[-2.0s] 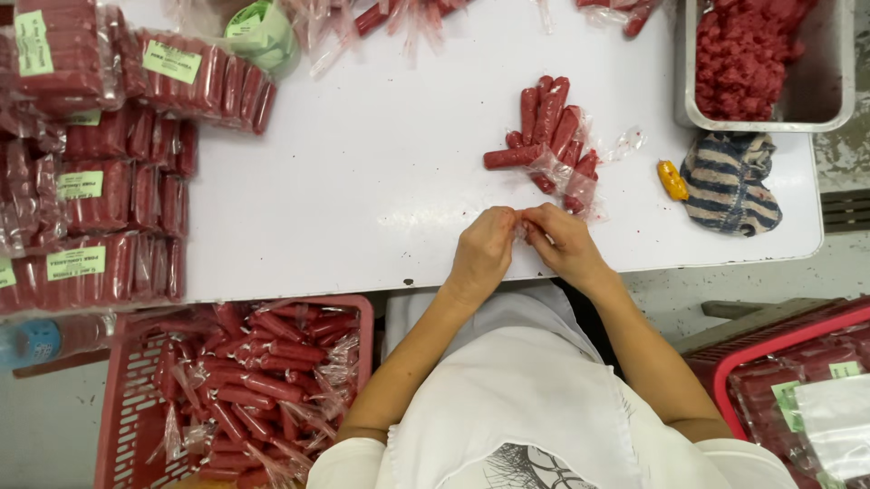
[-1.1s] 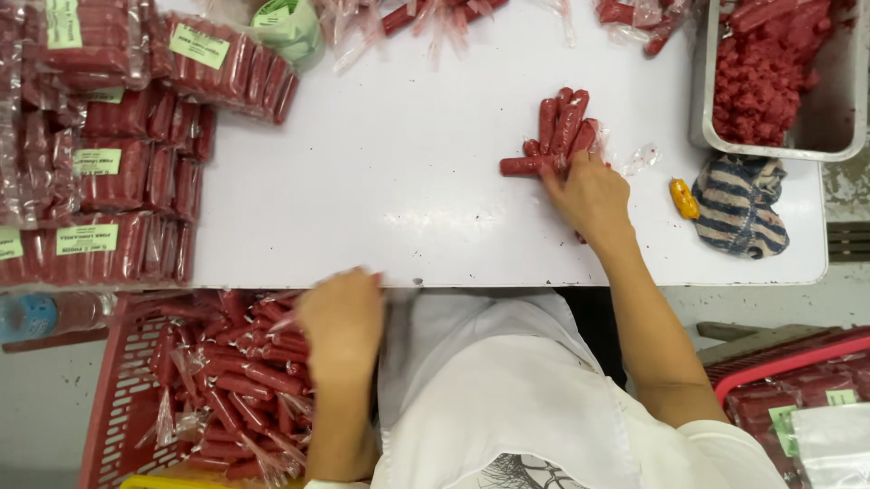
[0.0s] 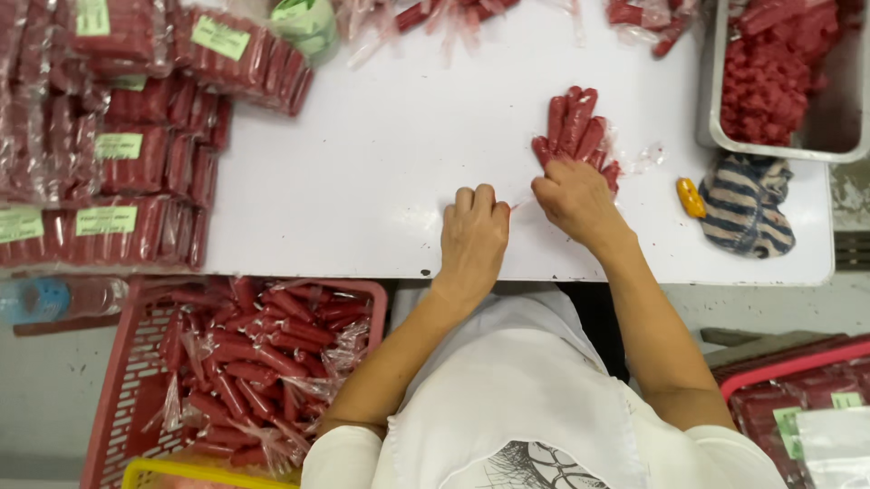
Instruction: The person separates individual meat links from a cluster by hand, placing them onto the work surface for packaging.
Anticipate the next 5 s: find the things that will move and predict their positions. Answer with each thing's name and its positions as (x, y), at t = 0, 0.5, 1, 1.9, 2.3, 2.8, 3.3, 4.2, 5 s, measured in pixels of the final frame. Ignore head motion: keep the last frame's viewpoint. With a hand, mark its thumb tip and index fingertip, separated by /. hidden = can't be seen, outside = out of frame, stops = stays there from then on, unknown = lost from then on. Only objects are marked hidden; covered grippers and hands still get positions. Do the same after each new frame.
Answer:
red sausage in plastic wrap: (503, 209) (525, 192) (529, 231) (552, 229) (567, 227) (418, 268) hidden hidden hidden
red sausage in plastic wrap: hidden hidden hidden hidden hidden hidden (562, 222) (538, 197) (536, 230)
left hand: (496, 216)/(496, 219) (522, 209)/(525, 203) (542, 217)/(537, 211) (549, 223)/(551, 226) (570, 226)/(569, 230) (420, 270)/(408, 256) (595, 209)/(596, 192) (540, 219)/(545, 204) (549, 218)/(542, 212)
right hand: (539, 181)/(547, 195) (537, 211)/(543, 226) (561, 213)/(545, 218) (555, 210)/(550, 213) (607, 183)/(603, 191) (570, 194)/(569, 188) (638, 192)/(629, 171) (578, 169)/(584, 174) (560, 217)/(545, 222)

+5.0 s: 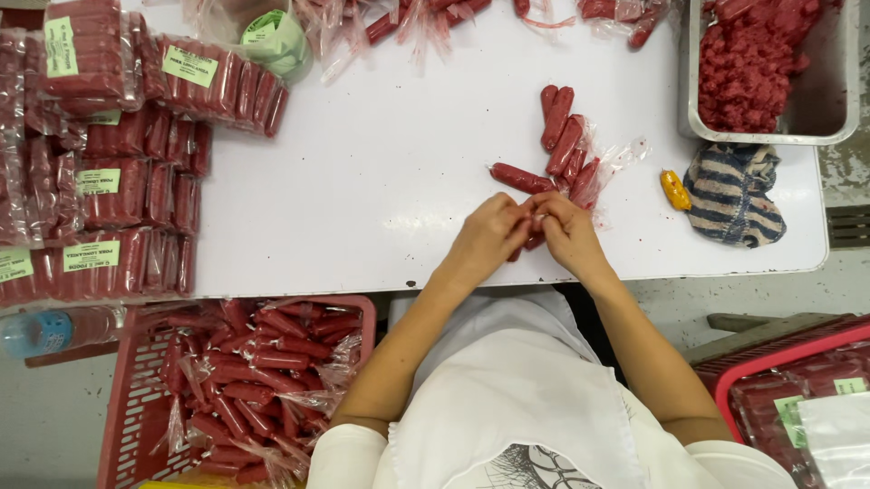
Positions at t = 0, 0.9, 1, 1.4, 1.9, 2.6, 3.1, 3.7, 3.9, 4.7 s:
red sausage in plastic wrap: (521, 236) (506, 230) (524, 240) (548, 236) (392, 276) hidden hidden hidden hidden hidden
red sausage in plastic wrap: (550, 231) (550, 231) (550, 231) (550, 231) (550, 231) (590, 266) (505, 237) (535, 242) (526, 252) (544, 252)
left hand: (532, 224)/(525, 218) (498, 225)/(503, 225) (520, 235)/(520, 240) (550, 237)/(549, 239) (396, 278)/(379, 276) (620, 223)/(617, 240) (506, 248)/(511, 245) (546, 228)/(544, 220) (534, 227)/(530, 221) (546, 246)/(547, 249)
right hand: (543, 221)/(529, 228) (515, 222)/(507, 217) (525, 214)/(523, 216) (577, 191)/(580, 194) (614, 225)/(584, 197) (599, 172)/(596, 174) (537, 208)/(518, 210) (564, 219)/(548, 221) (548, 224)/(540, 205) (547, 231)/(544, 227)

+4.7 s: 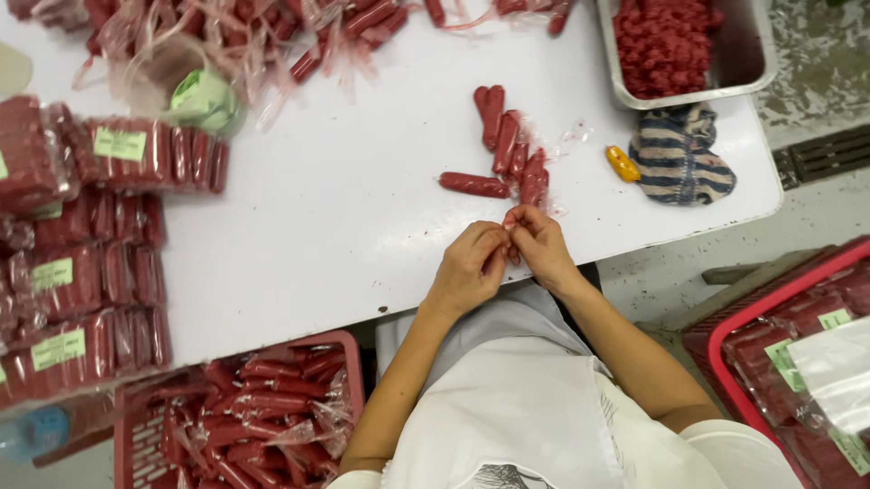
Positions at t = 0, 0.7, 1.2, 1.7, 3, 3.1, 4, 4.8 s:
red sausage in plastic wrap: (510, 250) (399, 297) hidden hidden hidden hidden hidden hidden
red sausage in plastic wrap: (506, 141) (506, 141) (508, 161) (522, 248) (473, 244) (477, 243) (469, 239) (508, 230)
left hand: (505, 245)/(506, 247) (405, 294)/(398, 305) (513, 191)/(502, 146) (530, 197)/(536, 218) (466, 227)/(471, 218) (474, 221)/(474, 214) (462, 232)/(462, 231) (509, 226)/(513, 229)
right hand: (510, 228)/(506, 225) (534, 115)/(536, 108) (523, 175)/(527, 171) (506, 158)/(520, 164) (491, 231)/(477, 243) (496, 235)/(481, 246) (472, 232)/(461, 222) (532, 189)/(529, 195)

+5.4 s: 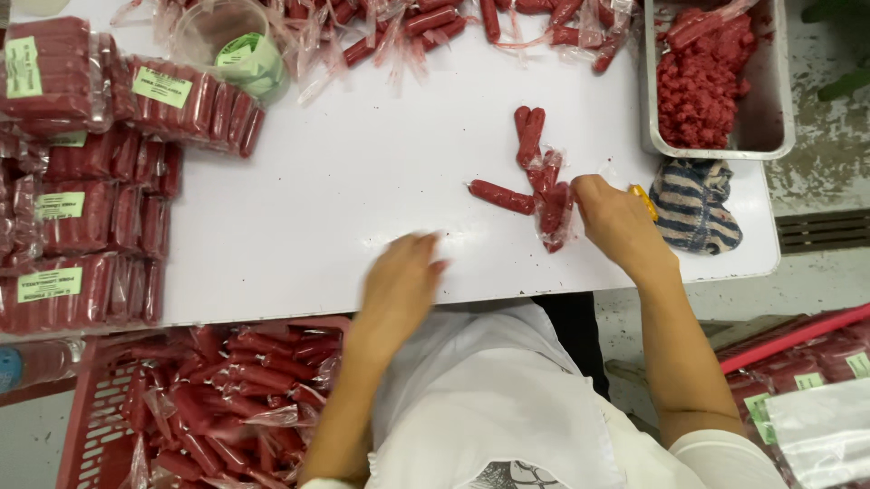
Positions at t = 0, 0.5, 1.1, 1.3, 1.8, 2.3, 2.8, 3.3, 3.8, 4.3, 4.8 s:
red sausage in plastic wrap: (555, 208) (581, 301) (506, 207) (525, 264) (523, 259) (524, 255) (535, 256) hidden hidden hidden hidden
red sausage in plastic wrap: (531, 136) (531, 136) (531, 136) (531, 136) (531, 136) (531, 136) (531, 136) (531, 130) (551, 262) (508, 253) (497, 273)
left hand: (446, 261)/(436, 240) (613, 254)/(616, 273) (508, 245)/(505, 237) (525, 245)/(525, 235) (527, 252)/(522, 250) (512, 247)/(518, 251) (534, 257)/(535, 258) (348, 320)/(341, 337) (576, 213)/(588, 231) (509, 208)/(532, 220) (535, 215)/(536, 206)
right hand: (587, 203)/(587, 202) (605, 215)/(588, 205) (517, 257)/(518, 255) (545, 254)/(531, 247) (530, 248)/(521, 233) (526, 247)/(518, 241) (558, 215)/(554, 220) (538, 159)/(533, 152) (577, 194)/(582, 198) (538, 162)/(534, 167) (549, 211)/(553, 211)

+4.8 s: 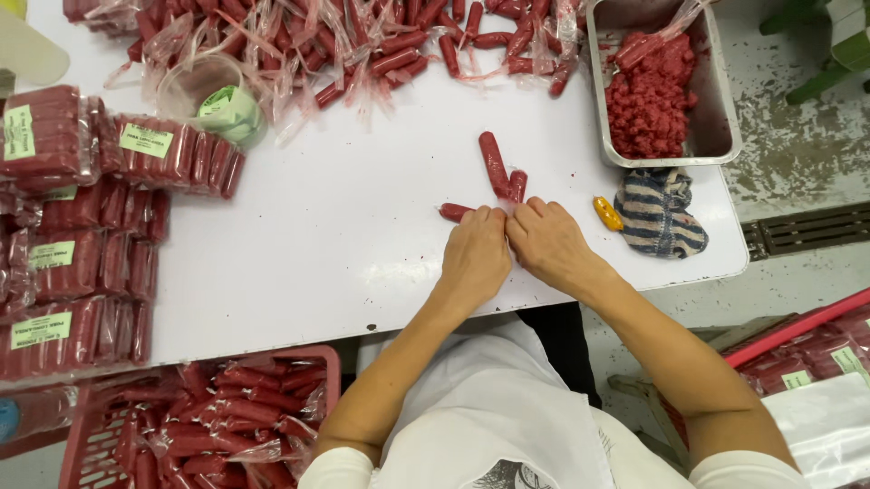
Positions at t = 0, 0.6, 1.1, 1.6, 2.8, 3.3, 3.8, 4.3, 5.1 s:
red sausage in plastic wrap: (464, 293) (448, 321) (483, 222) (461, 263) (465, 265) (501, 266) hidden hidden hidden
red sausage in plastic wrap: (493, 163) (493, 163) (493, 163) (493, 163) (493, 163) (493, 163) (493, 163) (519, 253) (451, 247)
left hand: (498, 235)/(499, 227) (467, 288)/(467, 307) (491, 236)/(492, 232) (474, 259)/(471, 248) (454, 262)/(460, 263) (501, 265)/(503, 267) (316, 344)/(295, 354) (523, 261)/(528, 246) (448, 240)/(456, 244)
right hand: (512, 231)/(516, 230) (539, 218)/(554, 212) (507, 236)/(489, 209) (484, 262)/(479, 259) (473, 263)/(462, 257) (527, 239)/(527, 240) (515, 220)/(524, 212) (557, 202)/(554, 203) (465, 250)/(443, 222)

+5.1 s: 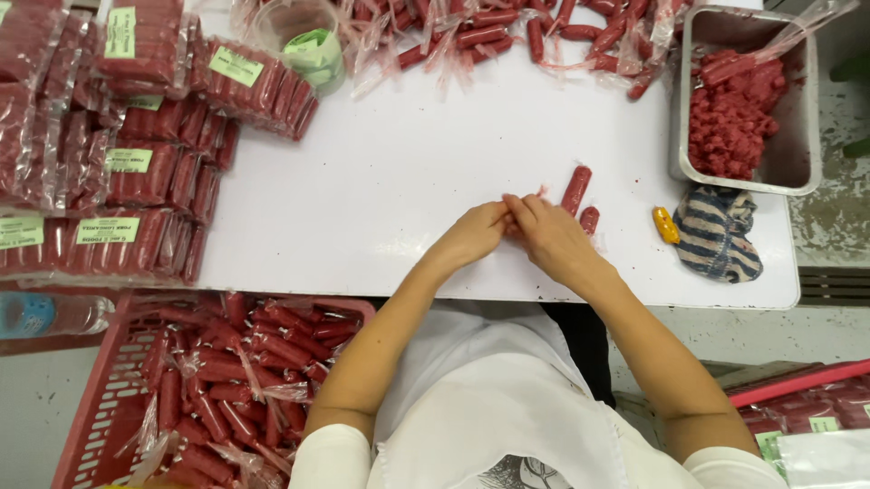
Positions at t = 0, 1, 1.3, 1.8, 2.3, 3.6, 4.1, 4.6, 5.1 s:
red sausage in plastic wrap: (513, 224) (602, 184) (529, 180) (498, 227) (522, 230) (529, 261) hidden hidden hidden
red sausage in plastic wrap: (531, 191) (531, 191) (531, 191) (531, 191) (531, 191) (531, 191) (531, 191) (583, 281) (501, 224)
left hand: (509, 216)/(514, 223) (625, 164)/(627, 183) (531, 178)/(529, 179) (502, 226)/(501, 213) (517, 226)/(515, 225) (528, 258)/(530, 255) (468, 266)/(466, 255) (603, 264)/(615, 274) (512, 210)/(522, 215)
right hand: (522, 231)/(508, 198) (738, 135)/(741, 109) (552, 200)/(549, 176) (519, 237)/(521, 234) (526, 235)/(521, 220) (564, 208)/(564, 211) (552, 251)/(551, 242) (618, 232)/(610, 230) (525, 228)/(500, 190)

